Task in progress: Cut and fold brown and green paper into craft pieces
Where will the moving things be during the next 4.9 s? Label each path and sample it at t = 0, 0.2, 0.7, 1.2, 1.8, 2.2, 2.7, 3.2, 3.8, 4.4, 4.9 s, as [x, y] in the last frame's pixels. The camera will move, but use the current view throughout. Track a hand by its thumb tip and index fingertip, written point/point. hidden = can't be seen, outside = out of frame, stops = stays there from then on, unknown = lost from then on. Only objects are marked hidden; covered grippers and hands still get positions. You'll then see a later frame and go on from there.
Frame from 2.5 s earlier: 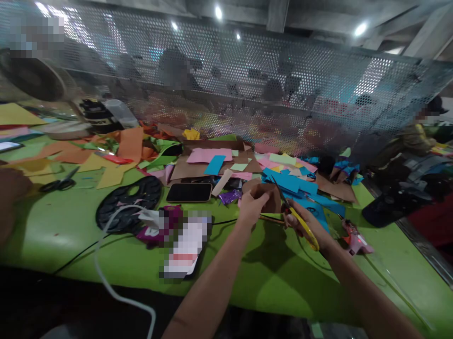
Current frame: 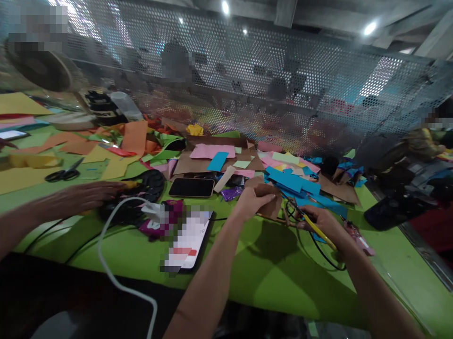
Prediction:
yellow-handled scissors: [307, 219] [310, 215] [300, 214] [301, 216] [300, 216] [300, 216] [302, 217] [303, 219] [305, 220] [307, 219] [318, 191]
right hand: [295, 225]/[295, 218] [298, 220]/[298, 216] [292, 216]/[288, 214] [289, 218]/[288, 216] [289, 218]/[286, 214] [289, 219]/[288, 217] [290, 220]/[291, 218] [290, 222]/[294, 220] [291, 224]/[294, 220] [294, 222]/[297, 220] [318, 193]/[318, 185]

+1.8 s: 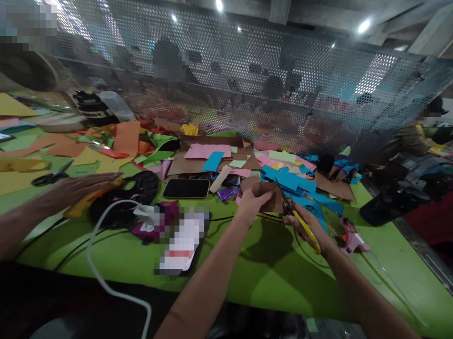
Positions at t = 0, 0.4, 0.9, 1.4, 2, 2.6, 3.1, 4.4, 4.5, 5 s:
yellow-handled scissors: [296, 215] [296, 214] [297, 216] [299, 217] [300, 219] [303, 217] [314, 189] [327, 194] stops
brown paper piece: [268, 198] [268, 198] [269, 198] [268, 199] [266, 198] [264, 199] [267, 193] [288, 194] stops
left hand: [275, 193]/[272, 189] [275, 194]/[271, 188] [275, 192]/[272, 190] [272, 193]/[270, 188] [271, 193]/[271, 189] [270, 194]/[270, 193] [272, 194]/[271, 189] [286, 199]/[286, 195] [285, 199]/[284, 195] [284, 206]/[284, 196]
right hand: [285, 217]/[283, 213] [285, 218]/[284, 216] [286, 219]/[287, 216] [287, 221]/[291, 218] [287, 223]/[290, 219] [290, 220]/[294, 218] [314, 191]/[314, 183] [292, 198]/[292, 201] [293, 198]/[292, 201] [287, 203]/[285, 203]

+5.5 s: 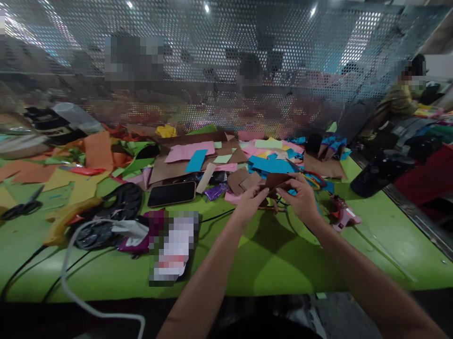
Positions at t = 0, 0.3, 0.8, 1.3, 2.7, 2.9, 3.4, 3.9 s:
left hand: [271, 192]/[272, 189] [272, 191]/[273, 192] [272, 193]/[274, 192] [270, 194]/[273, 193] [270, 192]/[275, 176] [272, 194]/[273, 176] [273, 195]/[272, 180] [268, 189]/[265, 200]

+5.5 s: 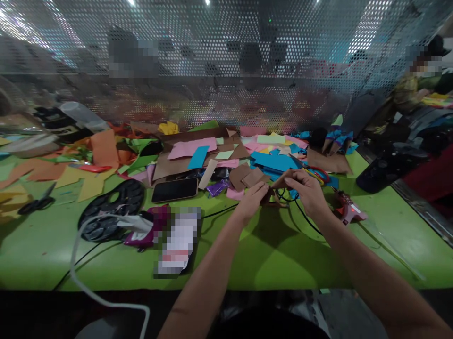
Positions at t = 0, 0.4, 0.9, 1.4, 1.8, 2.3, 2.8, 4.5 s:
left hand: [270, 184]/[269, 193] [270, 186]/[266, 196] [270, 189]/[269, 196] [271, 186]/[269, 194] [271, 189]/[269, 198] [275, 189]/[274, 197] [279, 191]/[278, 199] [265, 182]/[271, 182]

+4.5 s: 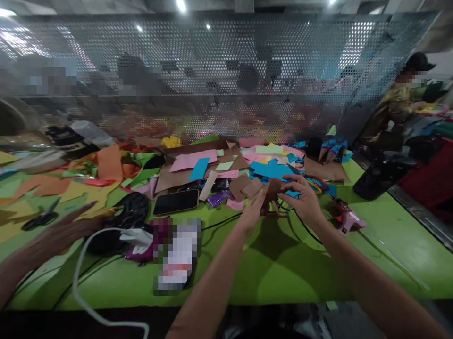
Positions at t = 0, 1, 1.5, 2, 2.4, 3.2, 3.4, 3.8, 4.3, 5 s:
yellow-handled scissors: [311, 183] [311, 183] [311, 183] [311, 183] [311, 183] [314, 173] [314, 171] [306, 183] [294, 203] [295, 208]
brown paper piece: [274, 189] [279, 193] [284, 188] [276, 192] [272, 193] [263, 188] stops
left hand: [264, 191]/[270, 191] [279, 201]/[278, 209] [274, 199]/[274, 205] [273, 200]/[274, 199] [273, 196]/[273, 193] [265, 190]/[265, 191] [263, 189]/[263, 190] [261, 187]/[260, 190] [261, 187]/[258, 193] [263, 189]/[262, 192]
right hand: [278, 194]/[281, 193] [280, 193]/[286, 183] [285, 188]/[291, 180] [276, 195]/[282, 187] [274, 196]/[280, 198] unknown

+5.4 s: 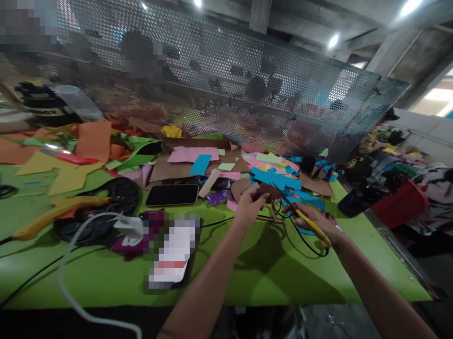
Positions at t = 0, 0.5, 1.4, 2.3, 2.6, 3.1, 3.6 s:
yellow-handled scissors: [299, 214] [300, 212] [301, 214] [307, 217] [307, 218] [300, 190] [300, 183]
left hand: [271, 194]/[267, 197] [271, 195]/[268, 196] [270, 194]/[268, 196] [270, 197]/[270, 197] [271, 197]/[271, 197] [270, 191]/[268, 188] [264, 190]/[267, 186]
right hand: [294, 221]/[283, 213] [294, 219]/[284, 213] [293, 223]/[287, 216] [297, 224]/[293, 217] [297, 225]/[295, 219] [297, 193]/[297, 190] [281, 183]/[278, 187]

